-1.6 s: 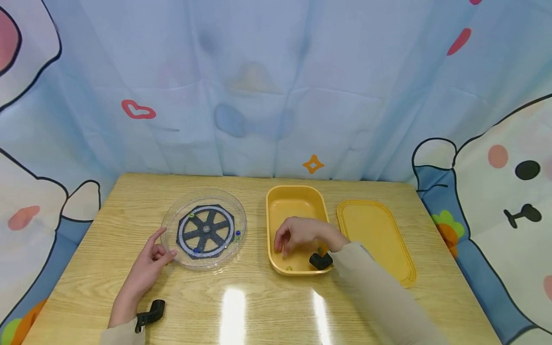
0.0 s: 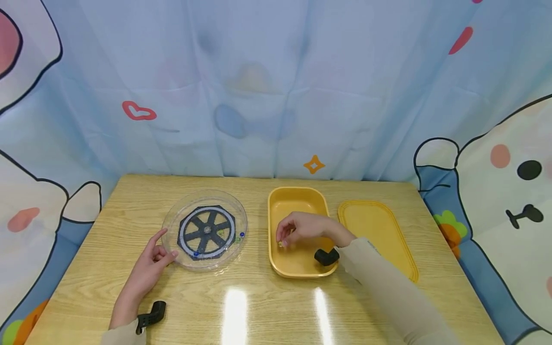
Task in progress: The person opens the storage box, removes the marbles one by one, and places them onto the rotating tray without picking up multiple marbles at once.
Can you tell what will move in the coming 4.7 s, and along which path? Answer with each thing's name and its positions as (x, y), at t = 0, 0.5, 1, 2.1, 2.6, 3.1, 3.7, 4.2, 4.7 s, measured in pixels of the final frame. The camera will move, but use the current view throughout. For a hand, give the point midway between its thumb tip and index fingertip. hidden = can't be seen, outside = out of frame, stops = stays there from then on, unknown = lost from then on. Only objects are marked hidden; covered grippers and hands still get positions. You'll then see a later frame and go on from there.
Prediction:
yellow-green glass marble: (280, 244) (272, 220) (246, 207) (215, 250) stops
clear glass marble: hidden hidden hidden hidden (320, 270) (320, 270) (316, 267) (309, 266) (300, 245)
right hand: (296, 243) (287, 220) (263, 208) (268, 207) (310, 217) (327, 249) (333, 266) (323, 262) (313, 244)

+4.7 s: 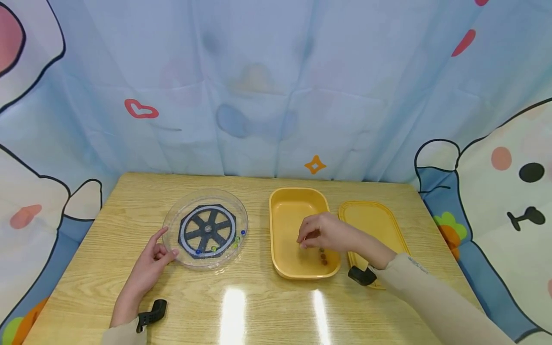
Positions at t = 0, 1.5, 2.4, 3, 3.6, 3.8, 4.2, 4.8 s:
clear glass marble: (301, 244) (232, 227) hidden hidden hidden hidden hidden hidden
greenish glass marble: (322, 250) (322, 250) (322, 250) (322, 250) (322, 250) (320, 249) (306, 242) (263, 231)
right hand: (314, 244) (248, 225) (301, 224) (329, 242) (334, 246) (331, 247) (320, 242) (277, 231)

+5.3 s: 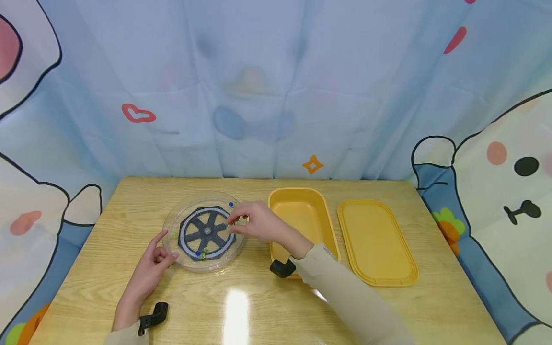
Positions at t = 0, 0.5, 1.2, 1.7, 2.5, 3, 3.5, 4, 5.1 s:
amber-tinted glass marble: (321, 261) (321, 261) (321, 261) (321, 261) (324, 263) (322, 258) (305, 250) (263, 241) (220, 258)
right hand: (244, 228) (243, 226) (286, 218) (317, 247) (341, 259) (339, 254) (319, 249) (277, 241) (239, 233)

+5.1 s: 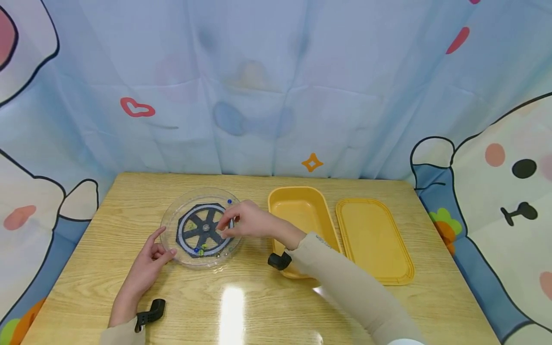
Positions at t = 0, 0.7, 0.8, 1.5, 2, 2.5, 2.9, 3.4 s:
red glass marble: (321, 262) (321, 262) (321, 262) (326, 254) (324, 253) (313, 243) hidden hidden
right hand: (237, 231) (297, 229) (306, 233) (342, 251) (340, 249) (325, 244) (313, 268) (299, 253)

